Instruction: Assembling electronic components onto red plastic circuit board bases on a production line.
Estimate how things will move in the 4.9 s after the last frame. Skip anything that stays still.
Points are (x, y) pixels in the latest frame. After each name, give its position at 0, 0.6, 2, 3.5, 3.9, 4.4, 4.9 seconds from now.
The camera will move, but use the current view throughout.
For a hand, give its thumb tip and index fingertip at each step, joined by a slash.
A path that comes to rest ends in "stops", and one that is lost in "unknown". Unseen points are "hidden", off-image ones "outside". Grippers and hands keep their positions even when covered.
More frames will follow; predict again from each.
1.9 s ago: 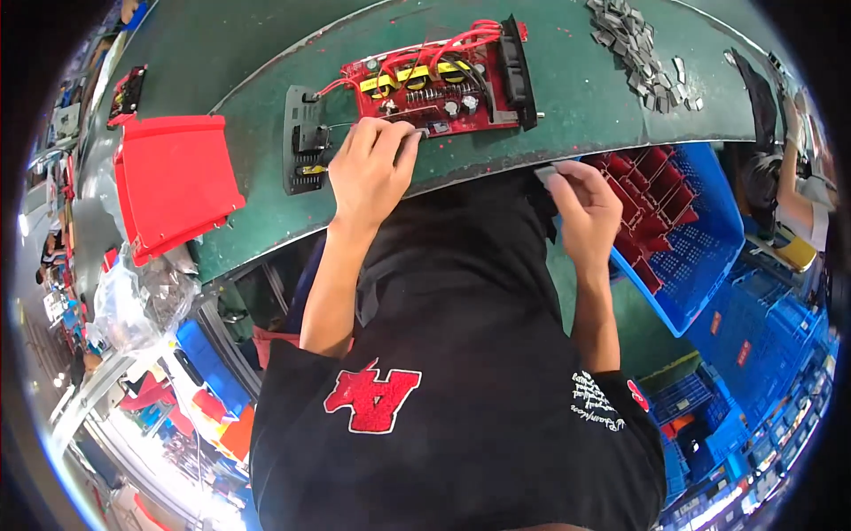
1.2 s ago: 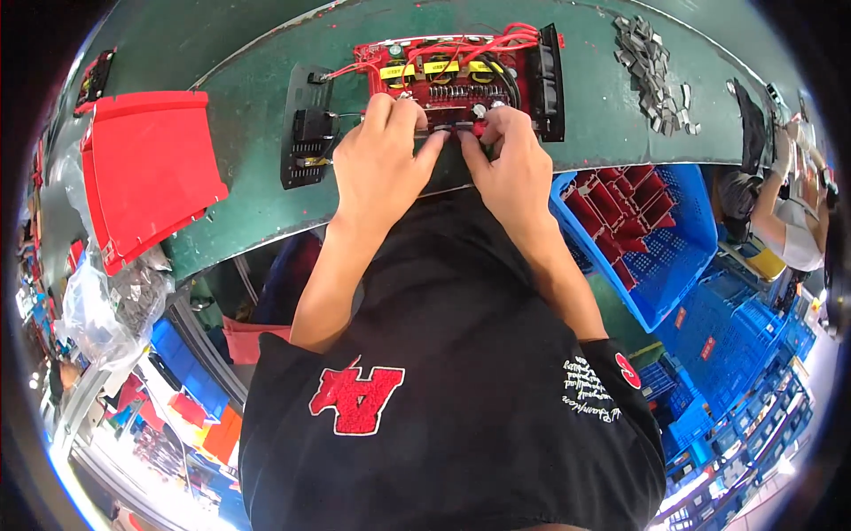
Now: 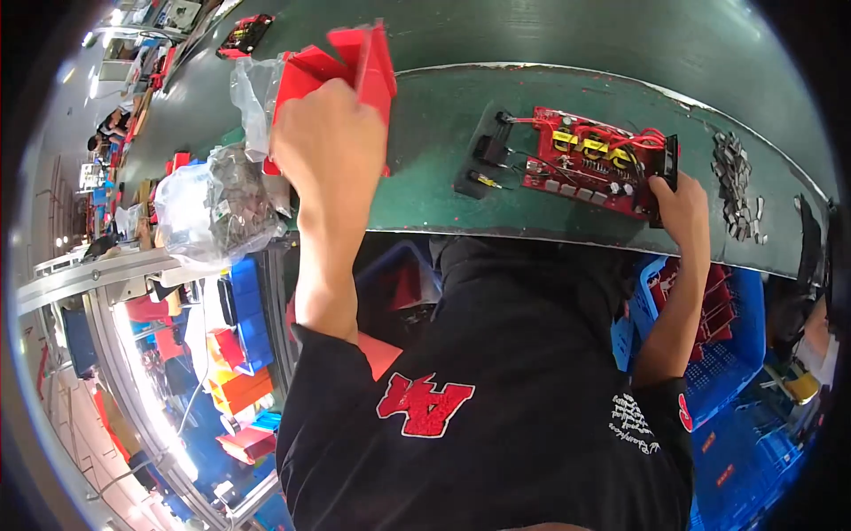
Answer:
red circuit board with black end panels: (589, 159) (706, 217) (677, 196) (647, 203) (650, 197) (650, 192) (638, 192)
red channel-shaped casing: (356, 86) (446, 117) (510, 140) stops
small gray insulating sleeve: (598, 199) (696, 260) (669, 248) (650, 240) (654, 236) (655, 231) (636, 233)
left hand: (355, 112)/(347, 115) (534, 144)/(519, 142) (562, 164)/(584, 170) (552, 153)/(529, 143) (574, 170)/(542, 153) (576, 171)/(550, 156) (507, 131)/(482, 115)
right hand: (661, 177)/(674, 180) (743, 285)/(737, 281) (712, 260)/(709, 254) (693, 243)/(688, 243) (694, 237)/(689, 233) (696, 228)/(691, 226) (698, 215)/(700, 232)

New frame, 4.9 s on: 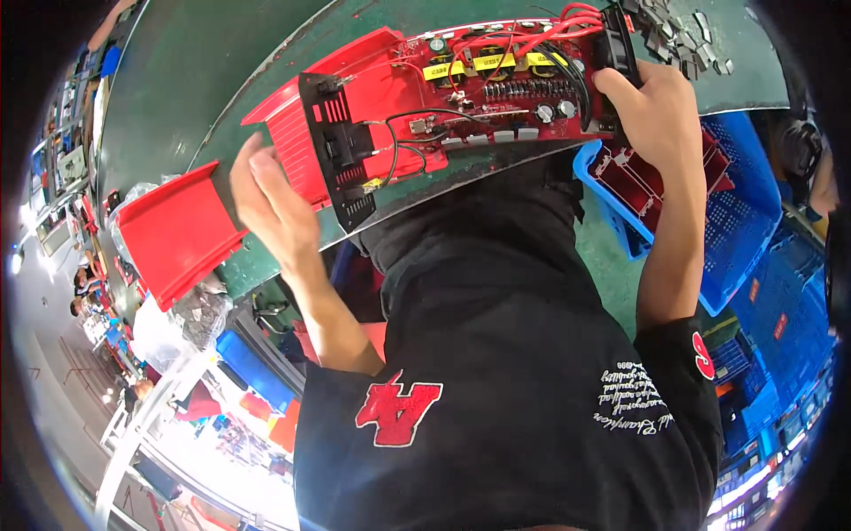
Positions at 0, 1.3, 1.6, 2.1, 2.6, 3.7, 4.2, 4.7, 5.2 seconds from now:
red circuit board with black end panels: (499, 85) (436, 96) (401, 106) (355, 124) (387, 104) (389, 108) (379, 119) (383, 118) (393, 99)
red channel-shaped casing: (352, 117) (350, 121) (344, 123) (343, 130) (360, 120) (358, 122) (358, 129) (366, 128) (374, 113)
small gray insulating sleeve: (527, 134) (475, 132) (438, 141) (389, 153) hidden hidden hidden hidden hidden
left hand: (280, 148)/(271, 133) (278, 164)/(285, 151) (271, 164)/(283, 159) (235, 187)/(254, 163) (380, 154)/(310, 65) (379, 171)/(317, 75) (372, 183)/(307, 78) (376, 187)/(312, 77) (383, 168)/(326, 67)
right hand: (606, 72)/(626, 91) (542, 56)/(576, 70) (498, 59)/(529, 67) (431, 97)/(476, 12) (450, 141)/(365, 23) (452, 148)/(385, 44) (444, 104)/(465, 21) (452, 95)/(468, 21) (443, 86)/(460, 20)

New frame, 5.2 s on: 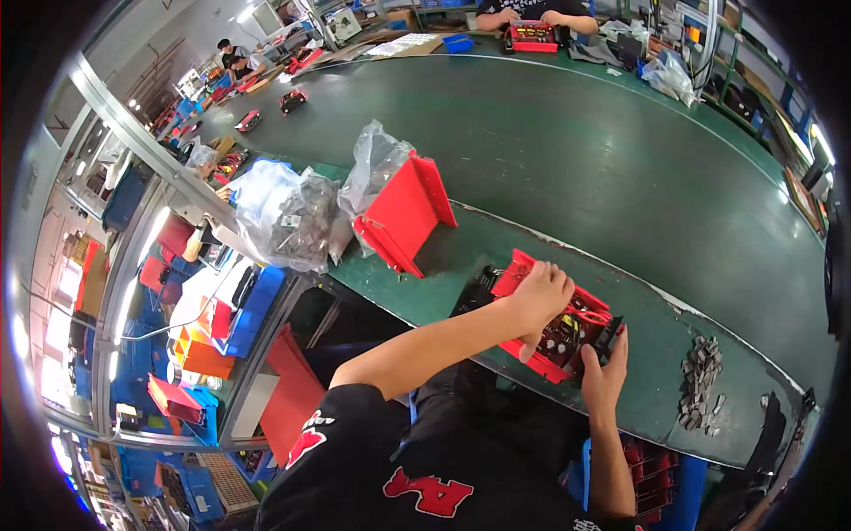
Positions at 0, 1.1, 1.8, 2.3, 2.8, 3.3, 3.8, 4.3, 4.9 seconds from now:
red circuit board with black end panels: (564, 327) (550, 309) (547, 318) (540, 310) (544, 308) (538, 313) stops
left hand: (523, 349)/(565, 277) (539, 348)/(583, 272) (521, 344)/(564, 270) (487, 375)/(489, 361) (408, 271)/(400, 268) (405, 310)/(408, 320) (479, 381)/(481, 390) (429, 314)/(412, 301) (419, 243)/(361, 224)
right hand: (591, 347)/(626, 325) (593, 329)/(629, 314) (584, 326)/(617, 310) (595, 329)/(613, 315) (600, 328)/(619, 316) (599, 343)/(625, 334) (487, 392)/(491, 386) (493, 390)/(501, 390) (531, 372)/(537, 369)

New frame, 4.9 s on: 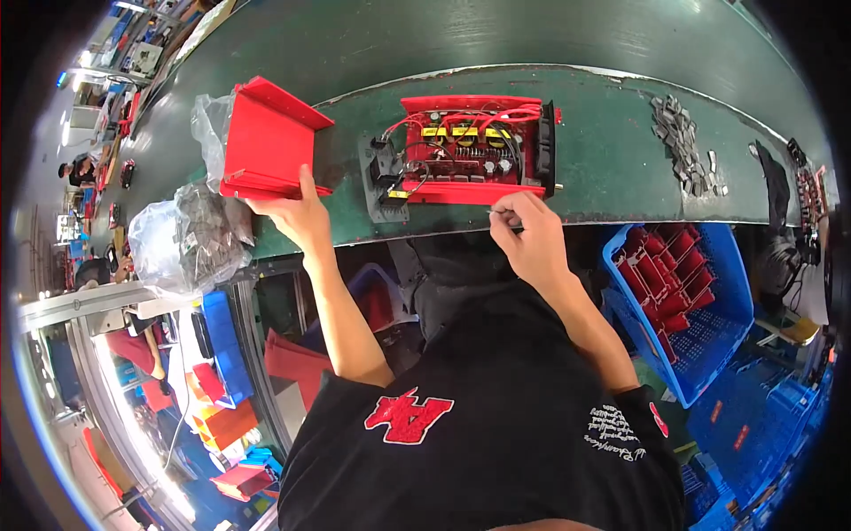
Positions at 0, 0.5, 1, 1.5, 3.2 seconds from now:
red circuit board with black end panels: (465, 150) (465, 150) (465, 150) (467, 144) outside
red channel-shaped casing: (471, 153) (471, 153) (471, 153) (476, 147) outside
left hand: (306, 168)/(242, 195) (391, 257)/(390, 243) (339, 228)/(345, 228) (294, 207)/(294, 209) (295, 211)/(294, 217)
right hand: (500, 217)/(504, 209) (409, 248)/(407, 240) (414, 241)/(418, 239) (487, 163)/(479, 168) (686, 269)/(686, 261)

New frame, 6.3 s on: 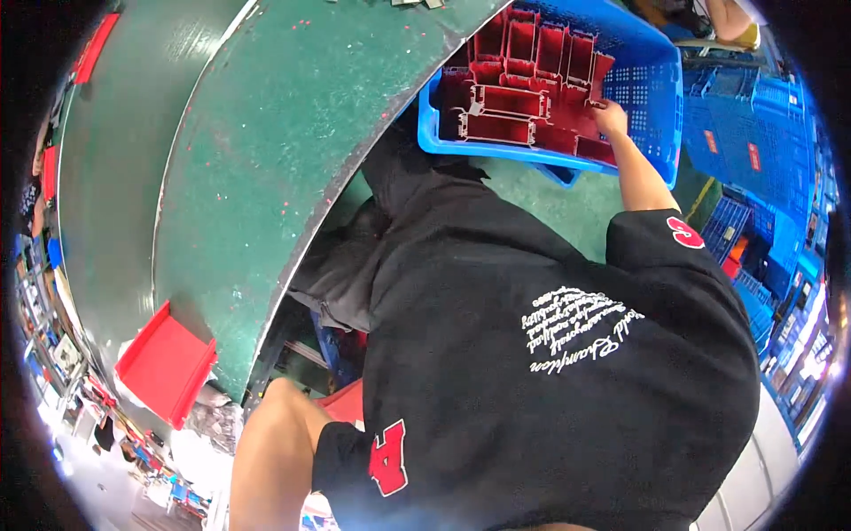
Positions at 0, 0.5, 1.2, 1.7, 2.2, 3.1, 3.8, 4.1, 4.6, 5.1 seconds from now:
red channel-shaped casing: (597, 82) (609, 89) (644, 95) (412, 128) (210, 266) (209, 247) (238, 210) (234, 220) (229, 210) (272, 203)
right hand: (595, 106)/(602, 99) (612, 111)/(616, 108) (654, 126)/(660, 124) (717, 90)/(671, 41) (219, 187)/(205, 193) (225, 193)/(221, 187) (260, 133)/(259, 129) (263, 152)/(262, 153) (284, 122)/(276, 125) (300, 147)/(298, 143)

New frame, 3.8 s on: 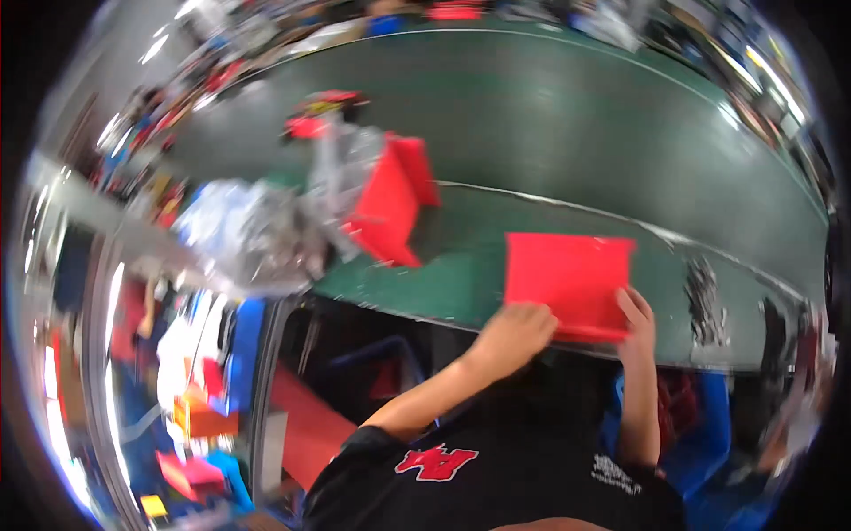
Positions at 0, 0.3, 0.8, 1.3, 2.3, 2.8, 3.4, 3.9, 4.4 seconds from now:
red channel-shaped casing: (569, 285) (570, 286) (598, 291) (598, 318) (590, 292) (537, 234) (497, 211) stops
red circuit board with black end panels: hidden (805, 345) (805, 345) (805, 345) (805, 345) (805, 345) (805, 345) (745, 332) (779, 343)
left hand: (542, 338)/(544, 328) (534, 339)/(529, 327) (564, 341)/(575, 332) (581, 343)/(586, 326) (553, 344)/(568, 321) (507, 275)/(511, 258) (476, 250)/(472, 230) (480, 248)/(474, 226) (481, 240)/(476, 220)
right hand: (625, 290)/(617, 283) (618, 298)/(608, 292) (652, 312)/(643, 305) (646, 328)/(638, 322) (633, 302)/(621, 296) (703, 338)/(699, 336) (684, 372)/(678, 372) (745, 361)/(741, 359) (771, 390)/(767, 387)

